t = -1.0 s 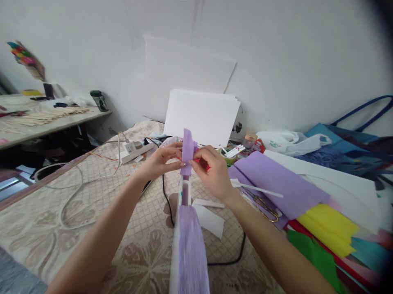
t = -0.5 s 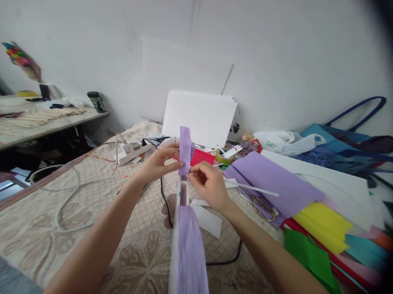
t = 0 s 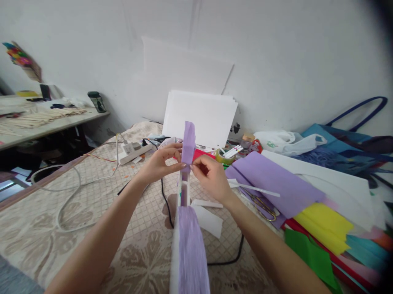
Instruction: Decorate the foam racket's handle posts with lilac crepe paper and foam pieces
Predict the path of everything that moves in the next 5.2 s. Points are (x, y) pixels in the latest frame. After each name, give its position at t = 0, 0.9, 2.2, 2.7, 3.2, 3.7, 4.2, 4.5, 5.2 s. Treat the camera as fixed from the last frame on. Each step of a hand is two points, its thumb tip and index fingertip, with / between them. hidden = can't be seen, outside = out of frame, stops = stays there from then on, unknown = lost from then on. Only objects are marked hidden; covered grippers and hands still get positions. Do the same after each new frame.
white hot glue gun: (232, 183) (225, 183) (221, 184) (222, 185) (224, 187) (218, 182) (209, 176) stops
right hand: (194, 167)/(194, 170) (217, 190)/(222, 195) (220, 198)/(224, 203) (221, 200)/(215, 197) (222, 203)/(217, 201) (218, 197)/(217, 203) (211, 191)/(206, 186) (211, 189)/(211, 192) (210, 188)/(236, 196)

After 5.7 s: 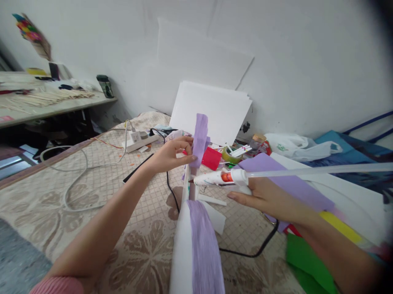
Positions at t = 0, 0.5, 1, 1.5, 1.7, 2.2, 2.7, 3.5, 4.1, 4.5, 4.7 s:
white hot glue gun: (223, 177) (221, 168) (222, 176) (222, 175) (224, 181) (225, 183) (238, 173) (237, 183) (241, 179) (246, 183) (234, 188)
right hand: (225, 192)/(248, 202) (223, 181)/(245, 193) (225, 191)/(253, 201) (224, 191)/(251, 199) (226, 196)/(253, 204) (228, 201)/(246, 209) (239, 189)/(240, 195) (238, 202)/(239, 206) (240, 197)/(232, 194) (241, 193)/(237, 192) (235, 201)/(233, 196)

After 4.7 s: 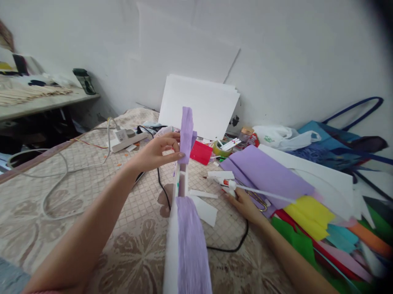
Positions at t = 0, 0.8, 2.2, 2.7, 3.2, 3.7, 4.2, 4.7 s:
short lilac crepe paper strip: (186, 135) (188, 136) (185, 195) (183, 195) (181, 193) (181, 194) (178, 196) (185, 196)
left hand: (185, 157)/(176, 159) (184, 158)/(177, 160) (183, 160)/(179, 159) (182, 160)/(180, 158) (182, 161)/(179, 159) (182, 165)/(179, 159) stops
right hand: (225, 193)/(224, 188) (229, 193)/(228, 194) (191, 178)/(184, 181) (190, 179)/(184, 184) (193, 181)/(184, 183) (196, 178)/(188, 180) (190, 177)/(187, 179) (191, 180)/(190, 183)

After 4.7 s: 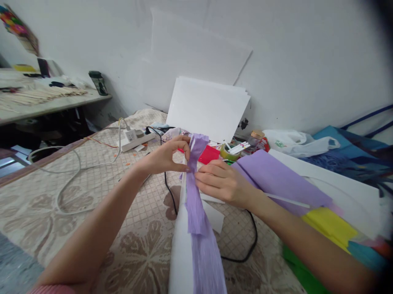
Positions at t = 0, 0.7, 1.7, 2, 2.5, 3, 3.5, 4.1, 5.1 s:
left hand: (191, 169)/(186, 162) (191, 171)/(184, 160) (190, 173)/(185, 160) (190, 176)/(185, 161) (188, 178)/(185, 162) (185, 180)/(185, 162) (180, 176)/(184, 161) (183, 174)/(185, 162) (192, 178)/(185, 161)
right hand: (200, 184)/(198, 187) (208, 176)/(200, 175) (202, 174)/(197, 175) (211, 173)/(197, 169) (210, 174)/(194, 165) (211, 176)/(199, 166) (199, 185)/(192, 182) (202, 186)/(193, 184) (205, 190)/(195, 186)

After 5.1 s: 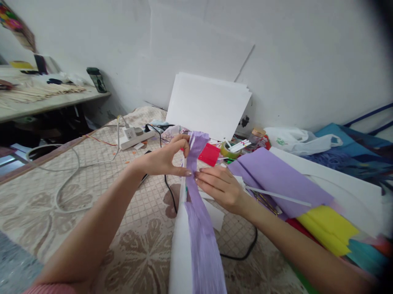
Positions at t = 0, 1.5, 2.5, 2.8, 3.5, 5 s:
short lilac crepe paper strip: (195, 198) (191, 196) (190, 195) stops
white rectangular foam piece: (215, 216) (215, 216) (215, 216) (215, 216) (215, 216) (223, 182)
thin white foam strip: (207, 195) (207, 195) (207, 195) (207, 195) (207, 195) (225, 165)
right hand: (205, 188)/(194, 184) (217, 184)/(202, 175) (212, 180)/(201, 166) (208, 178)/(194, 166) (217, 172)/(209, 168) (222, 198)/(224, 171)

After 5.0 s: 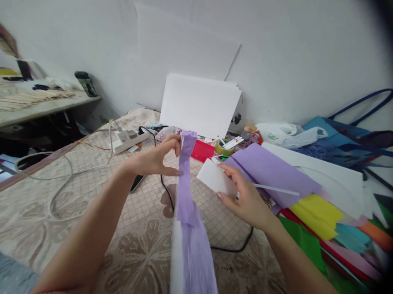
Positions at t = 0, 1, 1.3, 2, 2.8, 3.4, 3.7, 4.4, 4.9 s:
white rectangular foam piece: (216, 179) (201, 178) (215, 180) (223, 172) (213, 175) (194, 171) (192, 171) (195, 175) (196, 176)
thin white foam strip: (216, 162) (204, 198) (194, 186) hidden hidden (215, 142) (215, 142) (223, 164) (212, 204)
left hand: (181, 172)/(177, 158) (180, 155)/(175, 159) (182, 157)/(178, 158) (182, 159)/(179, 157) (183, 160)/(176, 157) (188, 158)/(187, 164) (186, 160)/(183, 165) (182, 158)/(176, 164) (182, 159)/(176, 164)
right hand: (217, 194)/(217, 168) (207, 191)/(198, 169) (222, 176)/(207, 169) (229, 174)/(213, 174) (208, 185)/(200, 180) (188, 186)/(199, 150) (192, 186)/(199, 150) (231, 175)/(233, 173) (221, 200)/(221, 198)

